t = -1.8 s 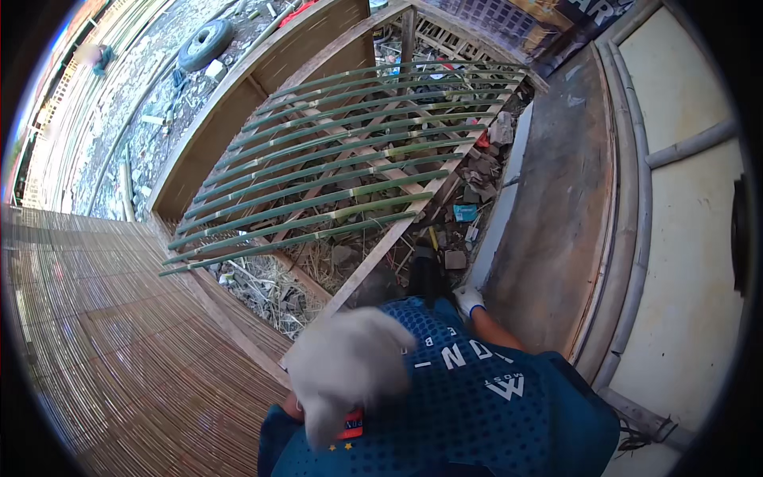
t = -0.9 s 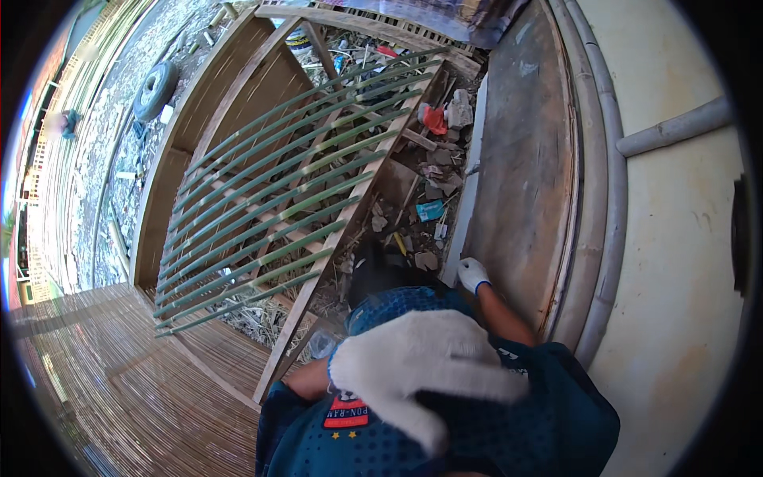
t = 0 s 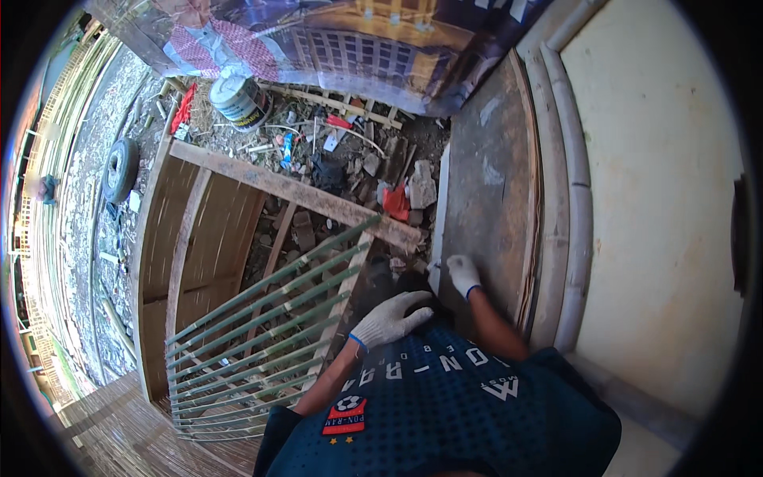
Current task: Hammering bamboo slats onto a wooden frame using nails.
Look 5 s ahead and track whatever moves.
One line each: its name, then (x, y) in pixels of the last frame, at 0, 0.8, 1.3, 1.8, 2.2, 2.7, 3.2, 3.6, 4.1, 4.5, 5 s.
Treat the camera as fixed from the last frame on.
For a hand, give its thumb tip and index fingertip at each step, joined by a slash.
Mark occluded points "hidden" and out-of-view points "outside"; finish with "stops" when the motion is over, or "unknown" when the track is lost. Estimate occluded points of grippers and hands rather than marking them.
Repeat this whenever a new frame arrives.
left hand: (429, 312)/(427, 294) (446, 249)/(449, 248) (442, 239)/(445, 251) (428, 209)/(436, 229) (416, 183)/(420, 198) (335, 169)/(342, 182) (249, 133)/(261, 142) (220, 143)/(231, 142) (189, 168)/(199, 170) (192, 173)/(203, 176) (171, 196)/(178, 193)
right hand: (447, 260)/(449, 262) (473, 222)/(473, 220) (470, 216)/(469, 216) (465, 198)/(470, 207) (453, 163)/(455, 171) (452, 146)/(459, 148) (351, 103)/(355, 106) (265, 84)/(271, 87) (170, 114)/(176, 116) (184, 128)/(193, 126) (150, 150)/(156, 149)

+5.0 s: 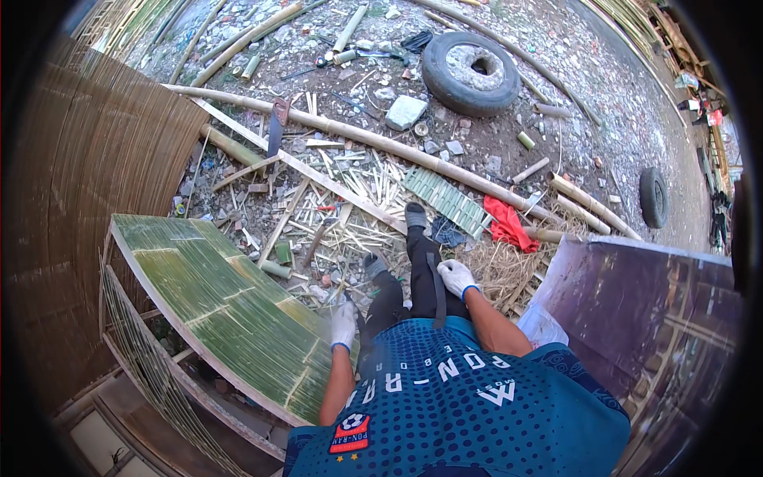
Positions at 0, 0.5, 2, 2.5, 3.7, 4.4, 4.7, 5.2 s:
black plastic bag: (417, 42) (417, 42) (418, 49) (410, 47) (222, 154) (173, 203) (121, 198) (91, 197)
left hand: (347, 304)/(353, 305) (345, 274)/(356, 279) (410, 37)/(406, 37) (406, 37)/(405, 40) (229, 182)/(236, 190) (162, 225)/(167, 229) (128, 200)/(132, 201) (106, 186)/(109, 184)
right hand: (441, 263)/(441, 264) (446, 170)/(448, 173) (422, 51)/(422, 48) (410, 45)/(415, 46) (236, 133)/(240, 137) (199, 196)/(206, 199) (136, 187)/(139, 190) (110, 188)/(104, 197)

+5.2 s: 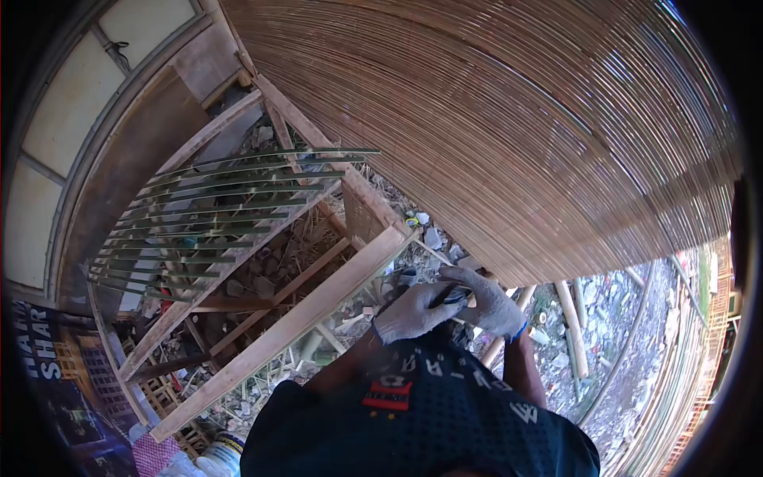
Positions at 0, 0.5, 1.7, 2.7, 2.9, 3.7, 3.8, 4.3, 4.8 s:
black plastic bag: (451, 298) (448, 172) (330, 58) (228, 52) (223, 47) (219, 80) (225, 78) (250, 83) (263, 107)
left hand: (456, 304)/(460, 291) (461, 172)/(457, 167) (345, 61)/(350, 64) (239, 49)/(243, 54) (226, 51)/(232, 58) (231, 86)/(234, 90) (238, 85)/(243, 88) (276, 81)/(279, 84) (262, 100)/(269, 103)
right hand: (450, 309)/(443, 274) (457, 156)/(451, 156) (356, 78)/(365, 83) (288, 73)/(289, 77) (240, 87)/(241, 94) (220, 87)/(223, 91) (227, 87)/(230, 91) (265, 90)/(266, 97) (213, 143)/(217, 150)

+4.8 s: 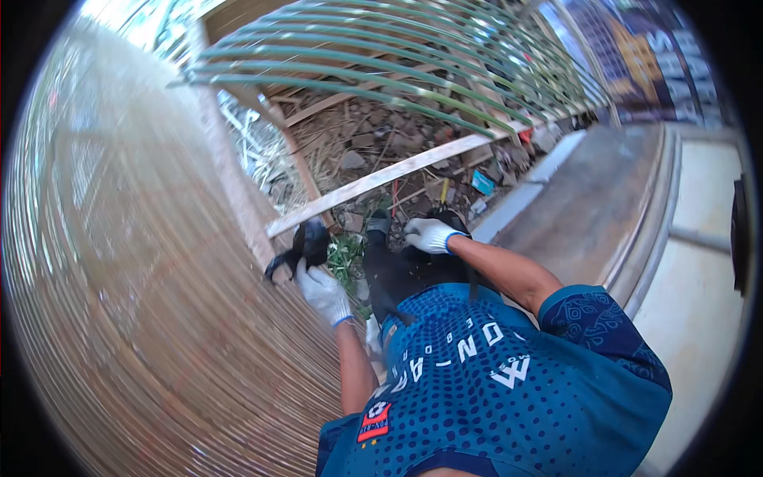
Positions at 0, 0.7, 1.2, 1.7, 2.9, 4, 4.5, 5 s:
black plastic bag: (305, 247) (210, 270) (208, 283) (258, 259) (314, 253) (318, 243) (320, 245) (321, 250)
yellow-handled hammer: (445, 191) (445, 191) (446, 188) (438, 275) (379, 255) (332, 240) stops
left hand: (308, 267)/(303, 264) (224, 280)/(223, 272) (200, 314)/(195, 302) (256, 250)/(258, 244) (347, 264)/(346, 269) (315, 223)/(317, 228) (321, 242)/(312, 242) (324, 248)/(320, 253)
right hand: (410, 236)/(409, 231) (433, 213)/(435, 214) (436, 202)/(441, 203) (431, 282)/(431, 283) (411, 265)/(414, 259) (352, 256)/(361, 248) stops

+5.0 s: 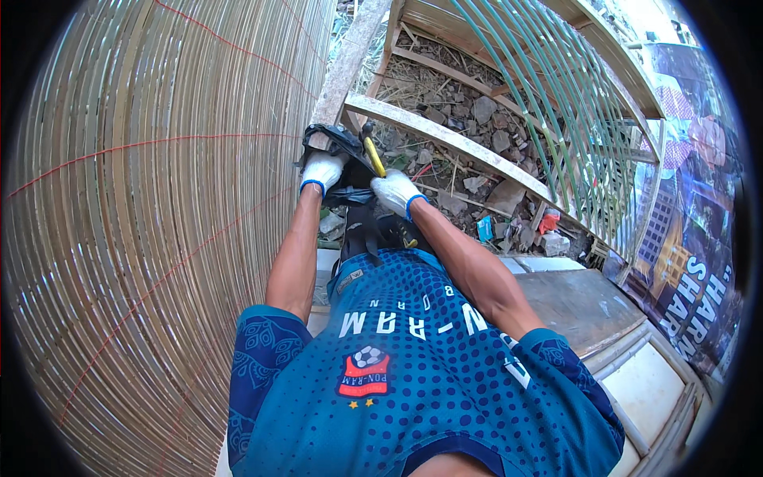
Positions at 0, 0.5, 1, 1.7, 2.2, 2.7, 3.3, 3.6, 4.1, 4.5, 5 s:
yellow-handled hammer: (373, 154) (389, 164) (452, 208) (451, 227) (456, 224) (533, 238) (549, 245) (580, 244) (598, 248) (586, 264) (578, 256)
left hand: (348, 158)/(338, 159) (340, 163)/(337, 163) (470, 453)/(490, 443) (515, 380)/(503, 379) (494, 233)/(502, 250) (493, 216)/(495, 218) (527, 242)/(527, 248) (559, 254)/(557, 248) (584, 225)/(585, 222) (595, 212)/(592, 210) (583, 216)/(584, 214)
right hand: (372, 182)/(377, 187) (379, 185)/(392, 200) (438, 223)/(441, 242) (438, 239)/(438, 258) (443, 241)/(441, 249) (502, 253)/(505, 251) (533, 257)/(535, 253) (565, 256)/(561, 254) (583, 259)/(583, 255) (574, 273)/(573, 270) (568, 267)/(564, 265)

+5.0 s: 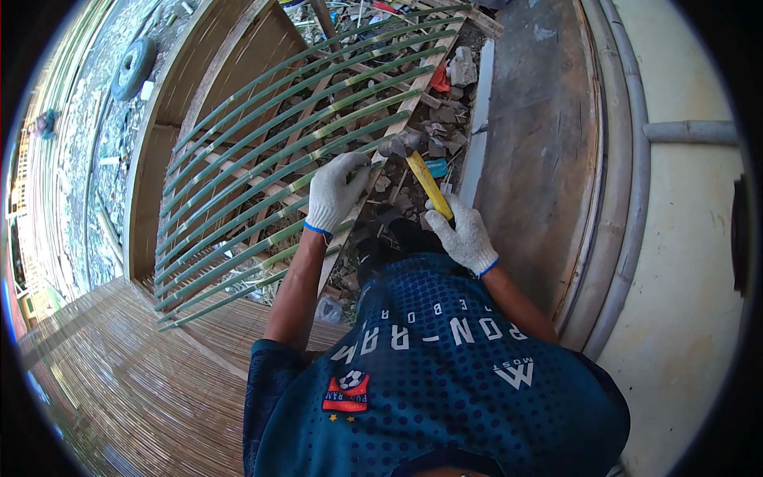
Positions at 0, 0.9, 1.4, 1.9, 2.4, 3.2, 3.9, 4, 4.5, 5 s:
yellow-handled hammer: (423, 178) (413, 189) (408, 190) (416, 193) (410, 186) (418, 187) (372, 152) (356, 151) (381, 205) (393, 193)
left hand: (366, 170)/(366, 161) (375, 170)/(373, 164) (377, 171)/(375, 163) (376, 172)/(375, 163) (363, 163)/(365, 151) (364, 163)/(366, 152) (316, 148)/(326, 126) (319, 156)/(331, 131) (348, 227)/(360, 198) (362, 214)/(363, 212)
right hand: (430, 214)/(433, 203) (425, 222)/(428, 213) (424, 222)/(430, 215) (424, 224)/(430, 217) (427, 218)/(433, 212) (425, 222)/(431, 217) (371, 198)/(374, 186) (358, 197)/(363, 184) (378, 247)/(384, 239) (384, 235)/(392, 227)

